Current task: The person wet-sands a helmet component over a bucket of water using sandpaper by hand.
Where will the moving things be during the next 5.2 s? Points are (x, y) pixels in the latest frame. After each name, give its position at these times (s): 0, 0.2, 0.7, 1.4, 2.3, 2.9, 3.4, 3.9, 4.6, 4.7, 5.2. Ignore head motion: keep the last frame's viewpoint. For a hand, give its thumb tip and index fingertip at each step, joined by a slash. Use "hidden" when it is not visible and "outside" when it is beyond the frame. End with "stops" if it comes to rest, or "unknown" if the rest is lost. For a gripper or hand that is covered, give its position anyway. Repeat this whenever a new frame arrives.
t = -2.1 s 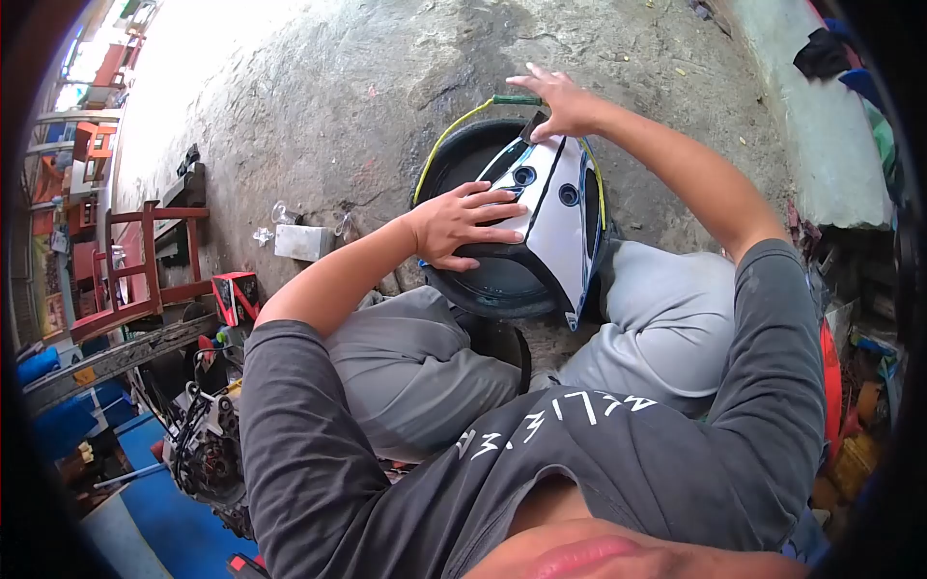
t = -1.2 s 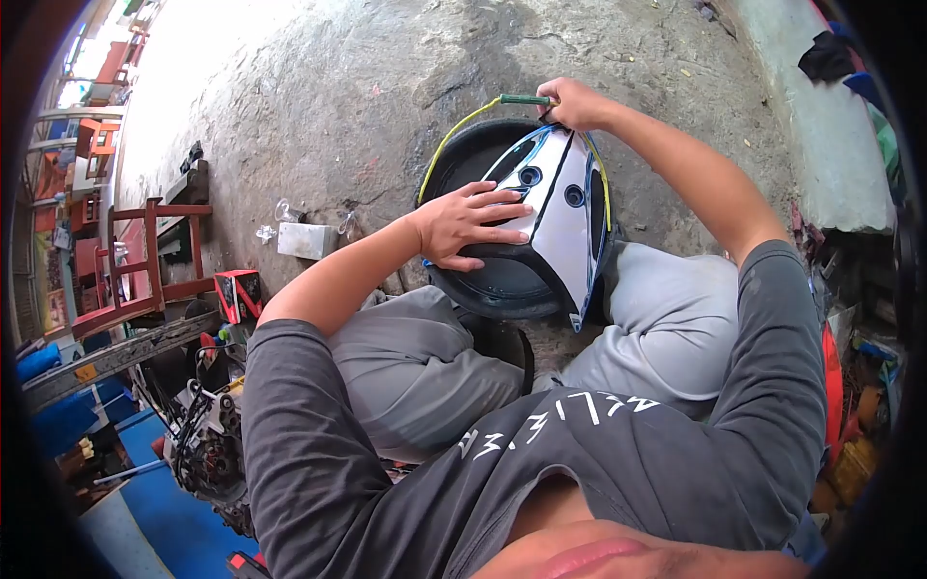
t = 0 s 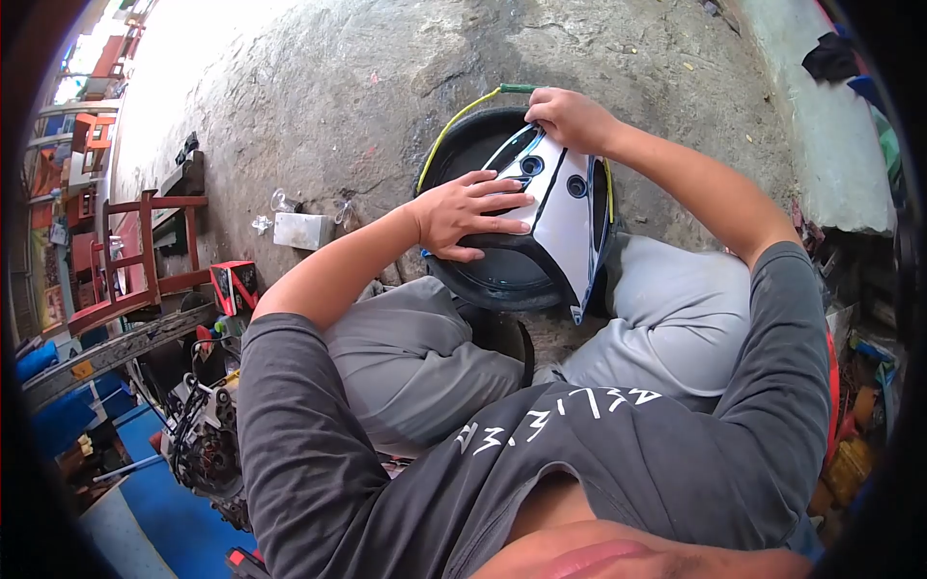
white and blue helmet visor panel: (555, 207) (555, 207) (555, 207) (555, 209) (545, 231) (544, 230) (548, 222) (552, 215) stops
small dark piece of sandpaper: (537, 122) (536, 125) (542, 119) (536, 115) (655, 135) (625, 141) (583, 123) (586, 152) (584, 149) stops
left hand: (479, 256)/(528, 228) (479, 255)/(527, 227) (479, 256)/(527, 229) (480, 258)/(528, 229) (476, 282)/(528, 260) (508, 282)/(543, 231) (513, 277)/(543, 224) (515, 272)/(545, 220) (518, 269)/(552, 217) stops
right hand: (538, 122)/(530, 123) (536, 127)/(530, 126) (538, 128)/(533, 124) (537, 120)/(528, 113) (646, 143)/(630, 123) (618, 151)/(616, 139) (581, 131)/(577, 125) (581, 158)/(579, 155) (578, 151)/(578, 149) (581, 143)/(580, 141) (581, 142)/(577, 140)

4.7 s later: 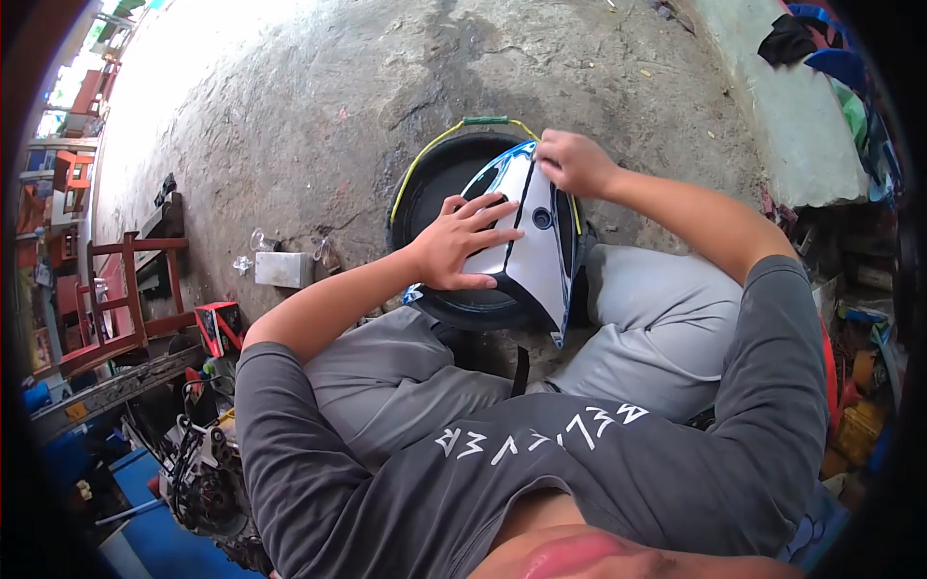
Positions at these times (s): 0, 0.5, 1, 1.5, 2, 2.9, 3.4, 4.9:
small dark piece of sandpaper: (547, 162) (544, 161) (548, 147) (549, 155) (546, 183) (545, 183) (536, 202) (536, 216)
left hand: (491, 287)/(519, 234) (492, 287)/(520, 234) (492, 287)/(520, 234) (490, 287)/(519, 234) (492, 287)/(519, 234) (491, 287)/(506, 218) (492, 288)/(505, 217) unknown
right hand: (542, 161)/(541, 159) (542, 160)/(539, 158) (543, 147)/(543, 147) (544, 157)/(543, 156) (542, 182)/(538, 179) (549, 187)/(546, 183) (542, 207)/(544, 203) (540, 215)/(537, 209)

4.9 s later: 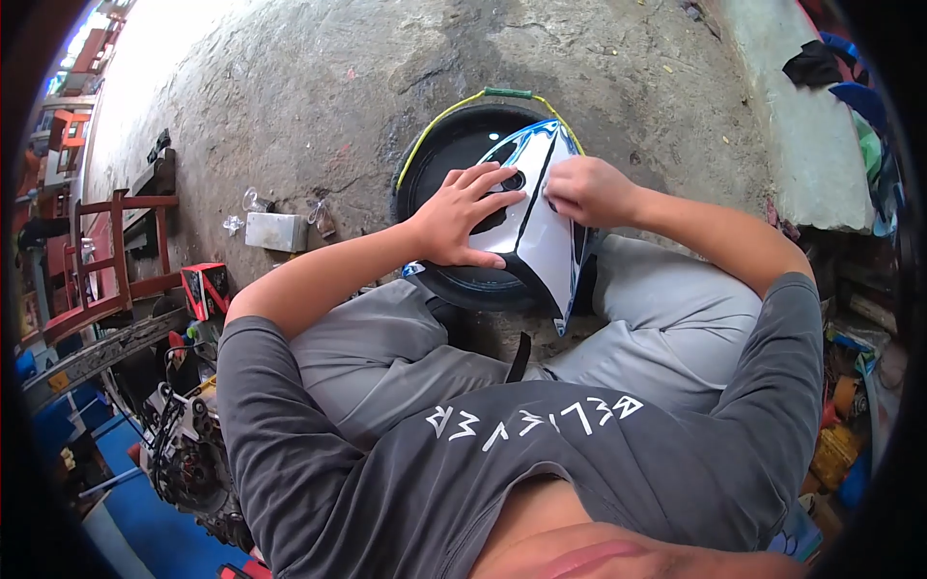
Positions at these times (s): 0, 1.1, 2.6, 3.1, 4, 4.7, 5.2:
white and blue helmet visor panel: hidden (531, 215) (529, 213) (521, 200) stops
small dark piece of sandpaper: (553, 198) (569, 137) (571, 137) (569, 140) (543, 135) (548, 122) (552, 108)
right hand: (557, 197)/(555, 190) (562, 142)/(560, 139) (565, 136)/(559, 131) (561, 140)/(557, 134) (539, 135)/(535, 130) (546, 116)/(540, 111) (548, 108)/(540, 105)

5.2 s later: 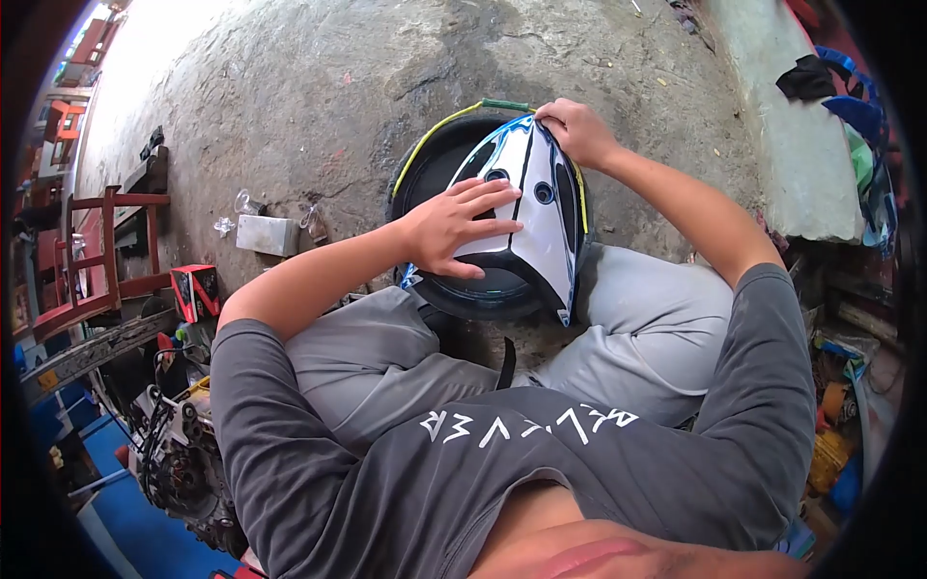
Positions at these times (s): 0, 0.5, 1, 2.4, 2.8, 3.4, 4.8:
small dark piece of sandpaper: (549, 120) (548, 127) (548, 153) (543, 160) (545, 155) (531, 162) (522, 202)
right hand: (545, 120)/(537, 116) (541, 126)/(534, 122) (537, 153)/(530, 149) (535, 164)/(532, 157) (533, 164)/(529, 159) (532, 166)/(527, 164) (520, 205)/(515, 199)

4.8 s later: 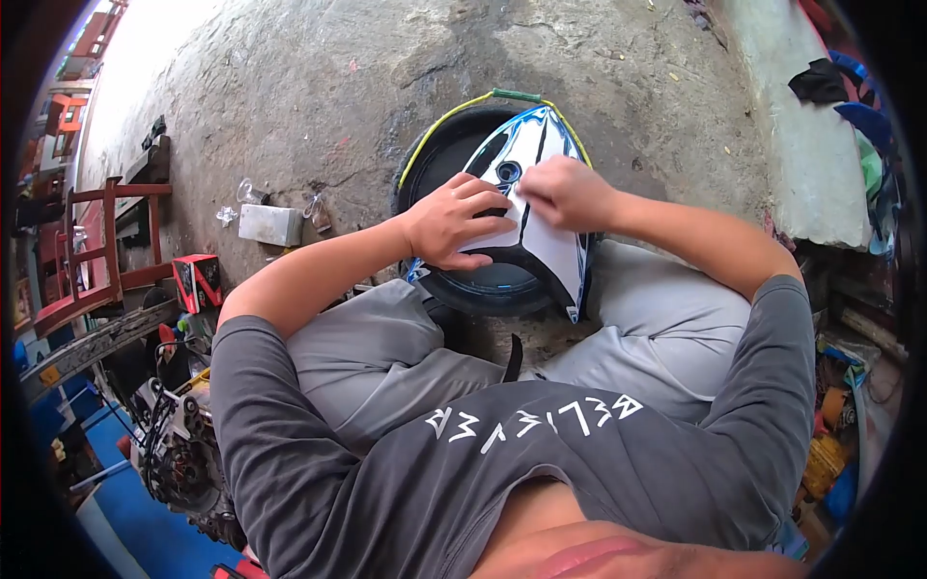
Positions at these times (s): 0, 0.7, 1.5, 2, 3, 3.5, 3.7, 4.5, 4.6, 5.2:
small dark piece of sandpaper: (533, 197) (552, 142) (554, 144) (532, 181) (564, 139) (538, 160) (551, 130) (535, 125) (529, 134) (547, 122)
right hand: (531, 200)/(526, 194) (549, 143)/(546, 140) (550, 153)/(548, 149) (534, 186)/(533, 182) (565, 142)/(561, 138) (546, 166)/(539, 161) (553, 134)/(544, 129) (529, 129)/(531, 129) (526, 139)/(528, 139) (539, 120)/(535, 120)

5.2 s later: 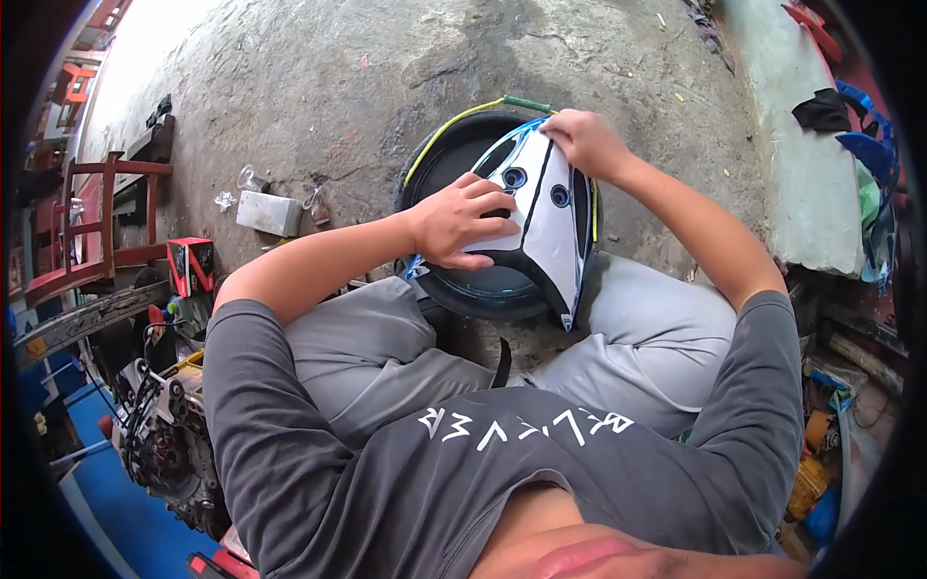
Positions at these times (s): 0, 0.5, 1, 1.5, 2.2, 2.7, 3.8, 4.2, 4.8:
small dark piece of sandpaper: (555, 133) (570, 141) (519, 153) (533, 137) (523, 150) (513, 148) (489, 163) (487, 167) (532, 127)
right hand: (547, 130)/(543, 130) (567, 141)/(560, 137) (521, 155)/(518, 153) (530, 139)/(524, 139) (519, 148)/(514, 147) (514, 149)/(510, 146) (501, 162)/(490, 158) (500, 169)/(492, 165) (539, 130)/(522, 125)

